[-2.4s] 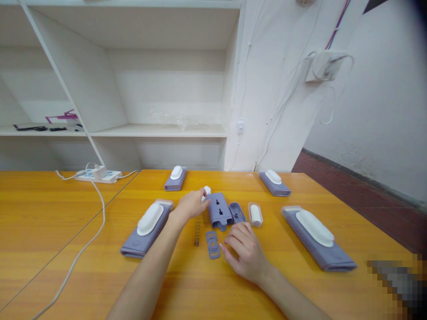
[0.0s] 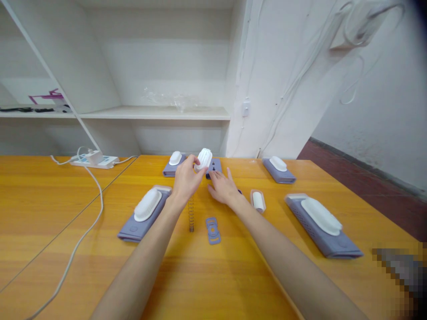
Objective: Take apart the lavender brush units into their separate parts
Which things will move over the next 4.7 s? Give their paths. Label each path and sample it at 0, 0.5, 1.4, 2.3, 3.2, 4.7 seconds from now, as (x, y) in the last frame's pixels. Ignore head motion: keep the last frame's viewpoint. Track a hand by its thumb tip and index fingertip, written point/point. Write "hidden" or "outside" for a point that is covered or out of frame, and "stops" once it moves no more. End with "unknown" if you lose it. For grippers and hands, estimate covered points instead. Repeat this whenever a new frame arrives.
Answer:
white oval lid: (204, 159) (207, 156) (212, 163) (225, 165) (219, 160) (223, 157)
hollow lavender brush body: (215, 167) (217, 160) (224, 161) (224, 161) (224, 161) (225, 165)
left hand: (205, 167)/(200, 165) (207, 166)/(202, 164) (208, 169)/(207, 166) (221, 169)/(219, 165) (213, 162)/(215, 157) (225, 169)/(226, 159)
right hand: (210, 185)/(209, 174) (208, 173)/(209, 168) (220, 237)/(223, 243) (222, 236)/(227, 243) stops

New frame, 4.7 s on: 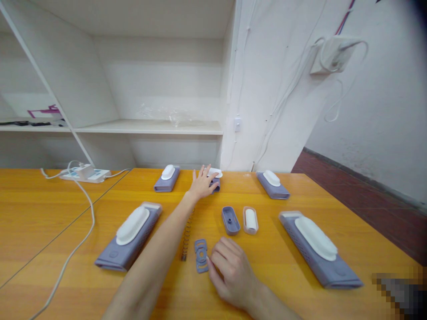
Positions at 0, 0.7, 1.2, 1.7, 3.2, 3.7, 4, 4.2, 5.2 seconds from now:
metal coil spring: (186, 239) (186, 239) (186, 239) (186, 239) (186, 239) (186, 239) (186, 239) (188, 220) (189, 228)
left hand: (218, 184)/(219, 174) (218, 184)/(215, 176) (217, 184)/(213, 177) (217, 183)/(214, 172) (218, 182)/(213, 171) (213, 192)/(211, 179) (201, 224)/(202, 213) (194, 245)/(194, 234) (198, 266)/(203, 256)
right hand: (211, 261)/(214, 271) (212, 261)/(214, 270) (212, 261)/(214, 270) (212, 262)/(215, 270) (212, 260)/(215, 269) (213, 257)/(215, 267) (224, 242)/(223, 250) (229, 233)/(226, 233) (229, 233)/(226, 226)

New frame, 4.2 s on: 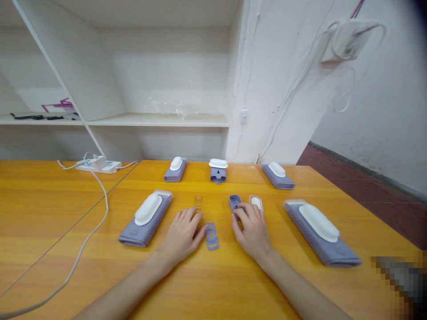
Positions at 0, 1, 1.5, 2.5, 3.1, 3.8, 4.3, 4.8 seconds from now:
flat lavender slotted plate: (211, 236) (210, 231) (209, 224) stops
left hand: (205, 226)/(204, 217) (209, 243)/(213, 235) (206, 235)/(210, 229) (206, 233)/(209, 228) (206, 234)/(209, 228) (204, 232)/(206, 226) stops
right hand: (236, 216)/(234, 216) (237, 216)/(233, 210) (236, 216)/(233, 211) (236, 216)/(234, 207) (236, 217)/(234, 208) (236, 217)/(233, 208) (236, 218)/(232, 208) (235, 218)/(230, 213)

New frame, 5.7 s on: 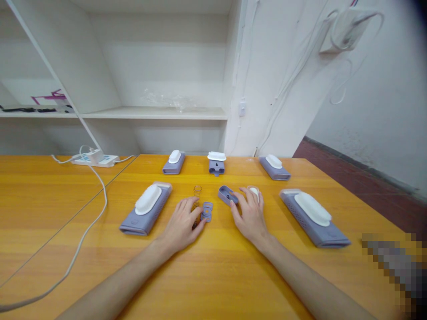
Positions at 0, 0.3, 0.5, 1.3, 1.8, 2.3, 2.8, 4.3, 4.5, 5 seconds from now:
metal coil spring: (197, 193) (197, 193) (196, 192) (194, 192) (194, 192) (196, 192) (200, 193) (197, 169) (202, 164) (206, 162)
lavender oval end cap: (228, 196) (229, 196) (229, 196) (229, 196) (229, 196) (229, 196) (230, 196) (240, 180) (238, 173) (228, 165)
white roller in clear cover: (254, 195) (253, 193) (254, 193) (216, 164) (214, 158) stops
left hand: (204, 220)/(204, 214) (203, 219)/(204, 215) (202, 219)/(203, 215) (201, 219)/(202, 215) (202, 220)/(203, 216) (204, 220)/(207, 217) (206, 221)/(209, 216) (211, 178)/(205, 171) (211, 174)/(208, 167) (210, 172)/(209, 157)
right hand: (235, 202)/(234, 194) (249, 189)/(253, 184) (250, 193)/(256, 187) (220, 165)/(215, 152) (217, 160)/(212, 153) (241, 200)/(238, 190) (242, 213)/(236, 202) (240, 187)/(245, 189) (238, 178)/(241, 179) (228, 174)/(230, 169)

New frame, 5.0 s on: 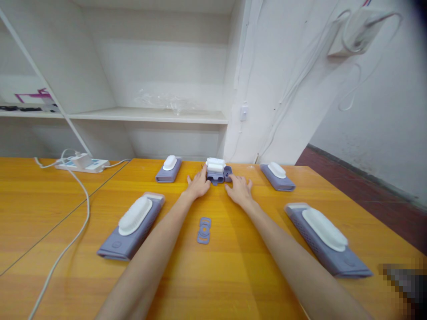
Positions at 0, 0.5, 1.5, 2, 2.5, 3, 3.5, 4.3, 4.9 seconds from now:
flat lavender slotted plate: (204, 230) (203, 230) (214, 188) stops
left hand: (208, 181)/(207, 165) (201, 195)/(204, 178) (215, 253)/(213, 255) (206, 255)/(202, 260) (194, 251)/(185, 262) stops
right hand: (228, 184)/(230, 178) (213, 246)/(204, 233) (209, 197)/(212, 190) (239, 250)/(236, 249) (247, 245)/(253, 255) (247, 246)/(253, 257) stops

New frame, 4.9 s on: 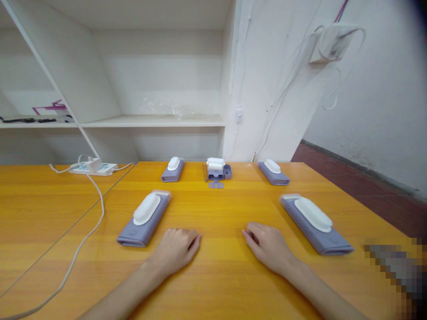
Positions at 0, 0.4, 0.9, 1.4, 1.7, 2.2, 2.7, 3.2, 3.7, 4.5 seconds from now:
lavender brush unit with white top: (315, 223) (315, 223) (315, 223) (315, 223) (315, 223) (315, 223) (307, 220) (307, 220) (307, 220) (289, 216)
right hand: (246, 232)/(252, 241) (247, 232)/(252, 241) (246, 232)/(252, 241) (247, 232)/(253, 241) (246, 232)/(253, 241) (274, 209)/(276, 208) (292, 203)/(305, 195) (294, 205)/(308, 196) (291, 207)/(306, 200) (277, 209)/(286, 196)

